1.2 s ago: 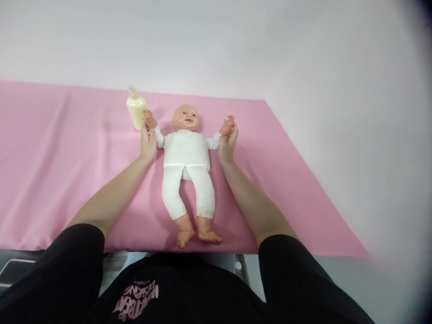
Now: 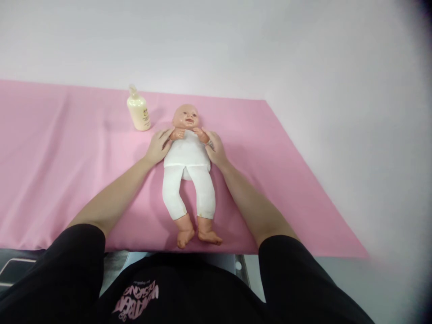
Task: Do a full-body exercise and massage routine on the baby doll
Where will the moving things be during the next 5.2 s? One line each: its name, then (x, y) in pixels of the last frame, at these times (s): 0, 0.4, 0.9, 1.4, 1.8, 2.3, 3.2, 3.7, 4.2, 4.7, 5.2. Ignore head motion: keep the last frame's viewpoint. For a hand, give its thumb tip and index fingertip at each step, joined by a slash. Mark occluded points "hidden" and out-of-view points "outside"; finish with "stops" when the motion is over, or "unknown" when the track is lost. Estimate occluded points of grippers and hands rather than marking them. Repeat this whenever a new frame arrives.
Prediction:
left hand: (174, 141)/(174, 129) (159, 131)/(157, 121) (143, 129)/(144, 124) (163, 132)/(161, 123) (171, 141)/(172, 130) (149, 128)/(148, 123) (171, 142)/(172, 132) (157, 129)/(154, 121) (145, 126)/(143, 121) (175, 142)/(174, 128) (163, 131)/(156, 116)
right hand: (203, 142)/(201, 129) (216, 135)/(222, 119) (230, 135)/(235, 122) (215, 135)/(216, 121) (207, 139)/(204, 127) unknown

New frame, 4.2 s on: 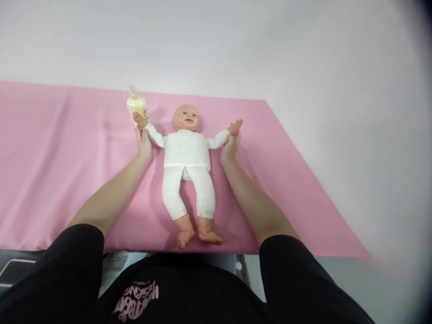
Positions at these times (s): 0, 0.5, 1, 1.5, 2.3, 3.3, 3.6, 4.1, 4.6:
left hand: (145, 126)/(143, 121) (175, 143)/(174, 128) (163, 132)/(156, 116) (149, 125)/(136, 113) (175, 146)/(178, 129) (160, 133)/(156, 116) (175, 146)/(181, 132) (160, 134)/(152, 114) (145, 124)/(144, 110)
right hand: (229, 133)/(233, 120) (203, 144)/(198, 130) (214, 136)/(225, 119) (227, 133)/(243, 122) (200, 145)/(194, 132) (209, 140)/(219, 120) (197, 148)/(193, 133) (213, 138)/(216, 120) (231, 131)/(240, 117)

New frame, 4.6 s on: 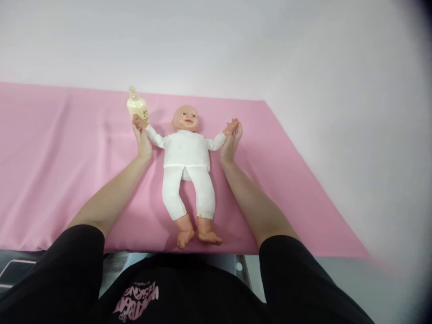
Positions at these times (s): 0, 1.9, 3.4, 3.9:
left hand: (145, 125)/(144, 111) (143, 128)/(138, 114) (147, 129)/(146, 114) (174, 145)/(180, 133)
right hand: (231, 132)/(239, 117) (224, 134)/(238, 119) (224, 134)/(229, 118) (200, 146)/(194, 133)

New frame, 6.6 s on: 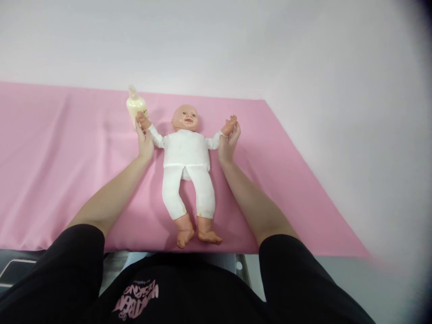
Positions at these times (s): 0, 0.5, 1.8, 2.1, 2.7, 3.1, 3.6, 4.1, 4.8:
left hand: (149, 126)/(138, 115) (172, 144)/(179, 133) (157, 130)/(150, 116) (172, 141)/(171, 125) (158, 131)/(151, 116) (144, 125)/(138, 117) (171, 140)/(173, 127) (167, 137)/(165, 122) (148, 127)/(146, 119)
right hand: (221, 134)/(235, 120) (201, 145)/(195, 134) (219, 133)/(233, 117) (203, 143)/(201, 129) (216, 135)/(226, 120) (227, 134)/(238, 124) (204, 145)/(201, 130) (207, 141)/(210, 125) (226, 133)/(239, 121)

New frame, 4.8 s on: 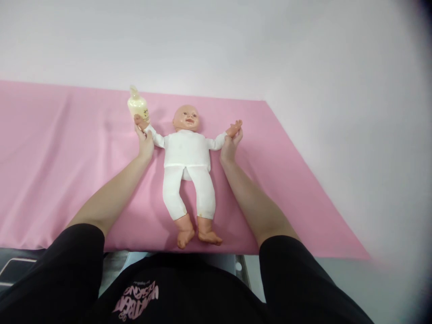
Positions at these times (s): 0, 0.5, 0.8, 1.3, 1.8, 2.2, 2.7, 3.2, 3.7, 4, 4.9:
left hand: (148, 126)/(147, 118) (172, 140)/(170, 124) (173, 141)/(175, 127) (151, 127)/(141, 116) (165, 134)/(161, 121) (163, 134)/(164, 129) (170, 139)/(159, 122) (175, 145)/(172, 131) (166, 135)/(165, 122) (168, 135)/(159, 121) (169, 137)/(165, 121)
right hand: (227, 134)/(240, 122) (204, 144)/(201, 130) (203, 145)/(200, 131) (225, 134)/(238, 121) (212, 136)/(220, 122) (212, 135)/(209, 131) (206, 140)/(221, 123) (201, 147)/(204, 133) (207, 137)/(207, 125) (207, 137)/(215, 123) (207, 138)/(210, 120)

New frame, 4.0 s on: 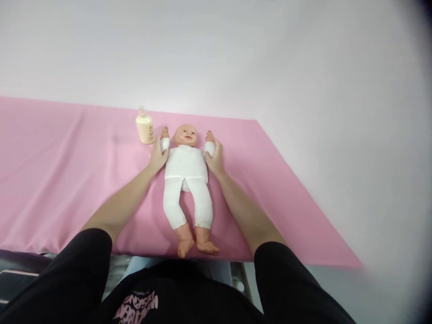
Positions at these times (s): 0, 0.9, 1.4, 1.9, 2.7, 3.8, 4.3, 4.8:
left hand: (171, 148)/(162, 135) (172, 150)/(169, 136) (170, 149)/(170, 142) (178, 157)/(173, 142) (169, 149)/(167, 138) (176, 154)/(172, 139) (170, 148)/(167, 137) (170, 150)/(165, 138)
right hand: (206, 151)/(212, 138) (205, 151)/(208, 136) (207, 152)/(204, 144) (199, 158)/(205, 142) unknown

